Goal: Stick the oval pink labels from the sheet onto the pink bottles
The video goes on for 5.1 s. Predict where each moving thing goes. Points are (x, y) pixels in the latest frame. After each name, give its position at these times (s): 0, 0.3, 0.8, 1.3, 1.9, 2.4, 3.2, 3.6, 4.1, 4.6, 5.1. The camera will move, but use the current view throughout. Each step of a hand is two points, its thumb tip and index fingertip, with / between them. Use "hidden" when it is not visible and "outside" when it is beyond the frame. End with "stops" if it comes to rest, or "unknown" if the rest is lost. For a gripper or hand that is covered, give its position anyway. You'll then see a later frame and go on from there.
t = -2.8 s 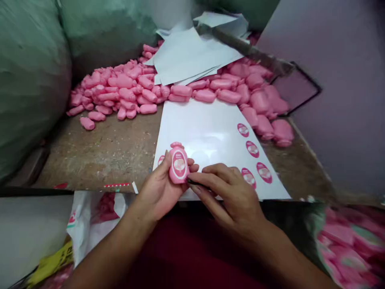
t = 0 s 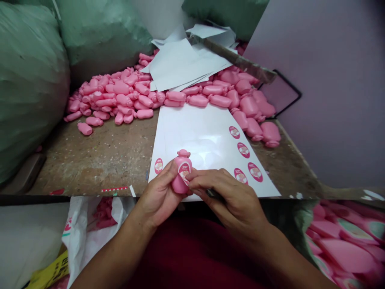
pink bottle: (181, 172) (180, 165) (185, 167) (171, 162) (151, 163) (166, 168) (178, 176) (170, 169) (171, 172) (178, 174) (184, 176)
oval pink label: (185, 172) (184, 172) (191, 176) (191, 177) (181, 177) (191, 188) (188, 181) (190, 177) (189, 175) (204, 172) (197, 183)
small black blade tool: (213, 193) (224, 168) (216, 174) (214, 178) (222, 176) (215, 184) (213, 173) (215, 173) (220, 176) (228, 165) (220, 170)
left hand: (178, 159)/(187, 154) (176, 161)/(180, 151) (183, 162)/(188, 153) (166, 153)/(169, 147) (178, 168)/(157, 144) (184, 171)/(171, 152) (172, 158)/(183, 159) (188, 175)/(173, 156) (191, 178)/(177, 160) (197, 182)/(185, 164) (179, 158)/(186, 158)
right hand: (200, 190)/(188, 191) (204, 166)/(201, 185) (190, 175)/(200, 185) (191, 173)/(200, 186) (200, 175)/(195, 166) (193, 187)/(200, 195) (194, 174)/(195, 186) (195, 173)/(194, 182) (198, 173)/(197, 165) (207, 166)/(208, 174) (199, 172)/(201, 181)

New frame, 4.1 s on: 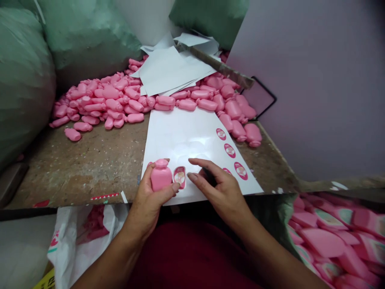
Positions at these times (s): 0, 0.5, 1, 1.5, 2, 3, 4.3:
pink bottle: (161, 176) (168, 177) (174, 178) stops
oval pink label: (179, 177) (192, 173) (186, 185) (180, 184) (180, 183) (180, 183) (176, 179)
small black blade tool: (208, 177) (214, 166) (207, 171) (200, 169) (201, 169) (201, 169) (210, 170)
left hand: (181, 180)/(167, 163) (187, 184)/(175, 167) (168, 162)/(176, 161) (160, 161)/(179, 160) (162, 160)/(179, 160) (166, 162)/(180, 161) (175, 167)/(177, 162)
right hand: (188, 175)/(187, 167) (195, 168)/(197, 175) (187, 174)/(190, 182) (181, 175)/(186, 181) (180, 174)/(185, 179) (181, 175)/(186, 180) (190, 170)/(193, 173)

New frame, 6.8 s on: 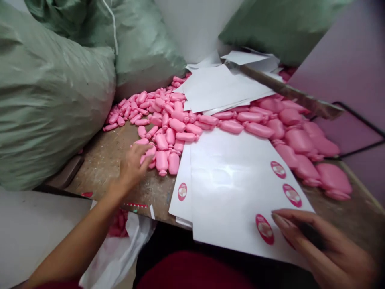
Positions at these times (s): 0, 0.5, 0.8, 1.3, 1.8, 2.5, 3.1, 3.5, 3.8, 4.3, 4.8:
small black blade tool: (310, 234) (270, 216) (252, 210) (316, 236) (280, 232) (254, 210) (251, 207) (250, 206) (254, 209) hidden hidden
white label sheet: (244, 189) (236, 189) (232, 182) (231, 182) (228, 179) stops
pink bottle: hidden (153, 157) (200, 199) (171, 192) (176, 190) (225, 220) (225, 223) (224, 222) (215, 189) (209, 186) (232, 214)
oval pink label: hidden hidden hidden (232, 208) (232, 208) (232, 208) (232, 208) (232, 208) (232, 208) (244, 212) (236, 227)
left hand: (151, 152)/(156, 146) (160, 164)/(155, 149) (200, 186)/(184, 161) (178, 184)/(160, 161) (190, 193)/(170, 159) (221, 218)/(237, 212) (225, 223)/(237, 213) (225, 223)/(238, 214) (234, 198)/(228, 189) (217, 179)/(213, 179) (220, 185)/(243, 197)
right hand: (275, 214)/(271, 214) (261, 212)/(257, 205) (250, 208)/(242, 200) (291, 225)/(289, 223) (261, 227)/(259, 212) (248, 205)/(244, 205) (250, 204)/(246, 206) (247, 202)/(244, 204) (250, 204)/(247, 206) (252, 206)/(267, 220) (248, 217)/(253, 229)

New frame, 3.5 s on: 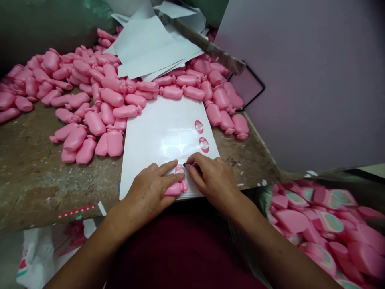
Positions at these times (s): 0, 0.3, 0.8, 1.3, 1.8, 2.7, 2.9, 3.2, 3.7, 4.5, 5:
small black blade tool: (192, 166) (196, 167) hidden hidden hidden hidden hidden (209, 178) (197, 175) (193, 158) (210, 165)
pink bottle: (174, 189) (159, 162) (154, 162) (172, 181) (172, 181) (174, 181) (174, 181) (175, 180) (173, 182) hidden hidden
oval pink label: (180, 172) (180, 172) (186, 174) (178, 191) (176, 190) (176, 188) (176, 188) (178, 185) (175, 185) hidden hidden
pink bottle: hidden hidden hidden hidden hidden hidden hidden hidden hidden (98, 144) (132, 150)
left hand: (175, 189)/(185, 177) (175, 165)/(172, 158) (160, 151)/(158, 152) (157, 157)/(181, 162) (155, 157)/(181, 163) (159, 160)/(182, 161) (161, 161)/(181, 161) (181, 174)/(183, 162) (192, 208)/(179, 160) (107, 144)/(107, 139) (136, 157)/(134, 140)
right hand: (190, 164)/(188, 166) (192, 165)/(191, 167) (190, 166)/(202, 174) (184, 179)/(190, 187) (181, 177)/(189, 186) (183, 176)/(190, 186) (182, 176)/(190, 185) (184, 174)/(189, 181) (177, 178)/(185, 166) (197, 158)/(193, 160) (207, 163)/(203, 165)

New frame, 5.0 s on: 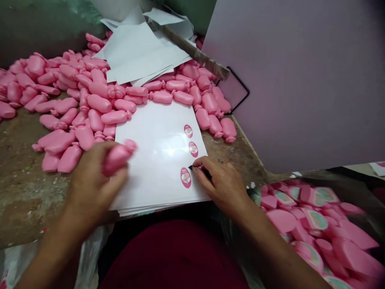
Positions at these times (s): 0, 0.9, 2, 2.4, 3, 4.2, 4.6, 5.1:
pink bottle: (119, 157) (183, 190) (183, 189) (163, 159) (170, 175) (172, 183) stops
oval pink label: (186, 177) (186, 177) (186, 177) (186, 177) (188, 190) (176, 188) stops
left hand: (123, 164)/(121, 147) (168, 195)/(188, 180) (169, 194)/(187, 183) (171, 155)/(172, 155) (178, 167)/(180, 161) (155, 157)/(185, 168) (157, 157)/(186, 167) (168, 164)/(183, 165)
right hand: (197, 168)/(193, 169) (199, 168)/(196, 170) (195, 170)/(193, 173) (189, 169)/(195, 172) (192, 178)/(209, 187) (177, 178)/(188, 186) (179, 177)/(188, 187) (182, 175)/(188, 185)

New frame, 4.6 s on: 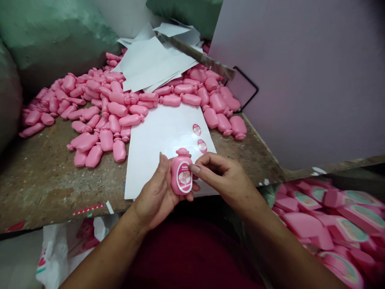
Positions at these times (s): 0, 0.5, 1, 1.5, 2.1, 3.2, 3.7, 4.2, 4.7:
small black blade tool: hidden hidden (213, 173) (220, 162) (202, 162) (197, 155) (226, 161) (218, 164) (224, 163)
pink bottle: (181, 172) (182, 172) (181, 172) (178, 172) (184, 180) hidden hidden hidden hidden
pink bottle: (119, 149) (119, 149) (119, 149) (119, 149) (119, 149) (119, 149) (118, 149) (107, 143) (204, 182)
left hand: (167, 148)/(193, 159) (177, 155)/(191, 158) (194, 167)/(192, 163) (193, 195)/(185, 164) (197, 206)/(192, 167) (72, 199)/(79, 195) (123, 150)/(111, 141) (132, 151)/(124, 140) (197, 185)/(210, 170)
right hand: (187, 167)/(196, 176) (190, 166)/(196, 175) (189, 167)/(192, 175) (203, 159)/(201, 161) (185, 165)/(194, 167) (196, 157)/(196, 156) (218, 159)/(213, 158) (212, 161)/(209, 162) (217, 161)/(212, 161)

